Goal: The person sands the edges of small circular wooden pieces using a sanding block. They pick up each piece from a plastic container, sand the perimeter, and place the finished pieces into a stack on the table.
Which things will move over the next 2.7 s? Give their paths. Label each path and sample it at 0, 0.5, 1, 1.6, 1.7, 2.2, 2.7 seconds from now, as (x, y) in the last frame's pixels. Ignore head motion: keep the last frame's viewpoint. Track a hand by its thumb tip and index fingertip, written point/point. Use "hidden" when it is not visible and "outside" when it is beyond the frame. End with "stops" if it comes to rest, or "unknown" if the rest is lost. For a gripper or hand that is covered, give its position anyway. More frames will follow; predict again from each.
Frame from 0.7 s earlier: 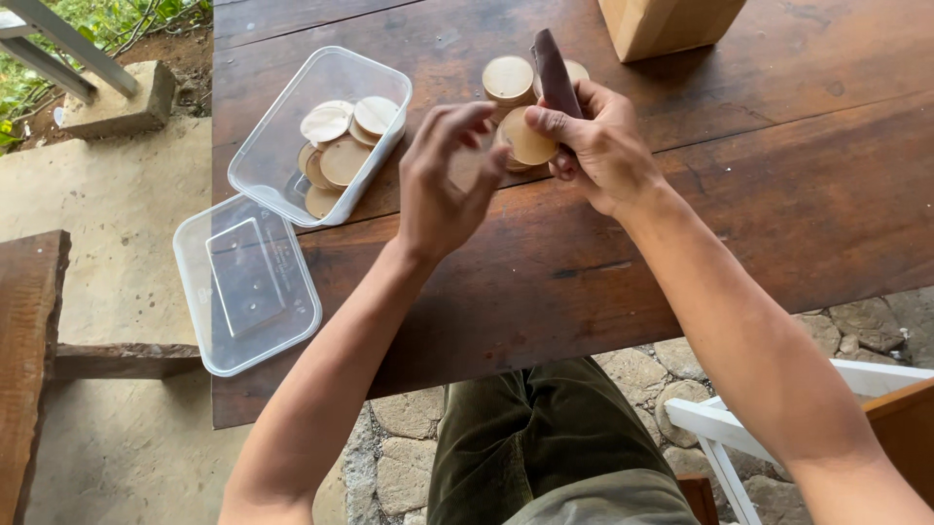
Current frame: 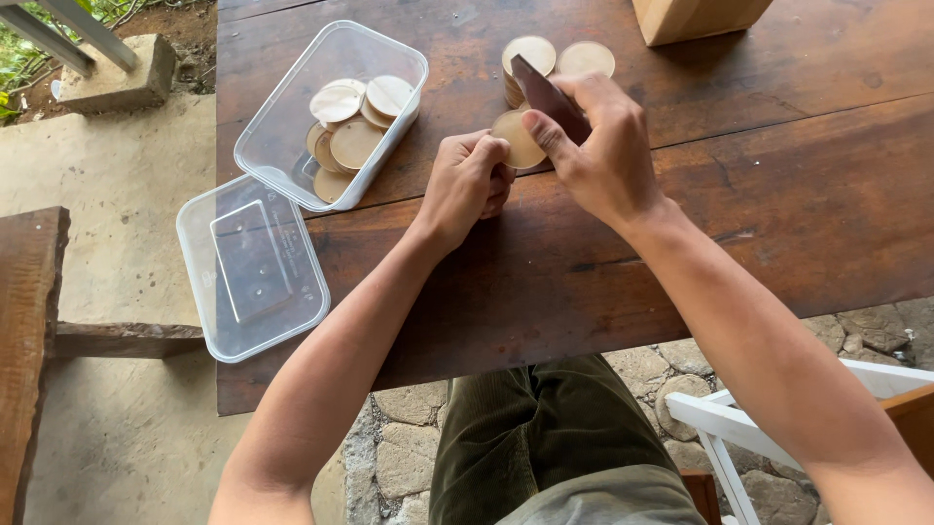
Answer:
round wooden disc: (520, 139) (507, 140) (518, 142) (520, 159) (519, 155) (526, 163) (522, 168)
folded dark maroon sandpaper: (549, 99) (539, 127) (529, 157) (540, 157) (546, 175) (548, 158) (548, 177)
left hand: (506, 148)/(500, 178) (495, 147)/(486, 170) (503, 155)/(514, 177) (520, 163)/(517, 184) (521, 160)/(513, 191) (531, 163)/(530, 196) (520, 172)/(521, 198)
right hand: (525, 114)/(542, 93) (535, 167)/(538, 171) (524, 154)/(524, 143) (525, 172)/(522, 131) (528, 177)/(523, 140) (527, 147)/(539, 174) (531, 170)/(520, 144)

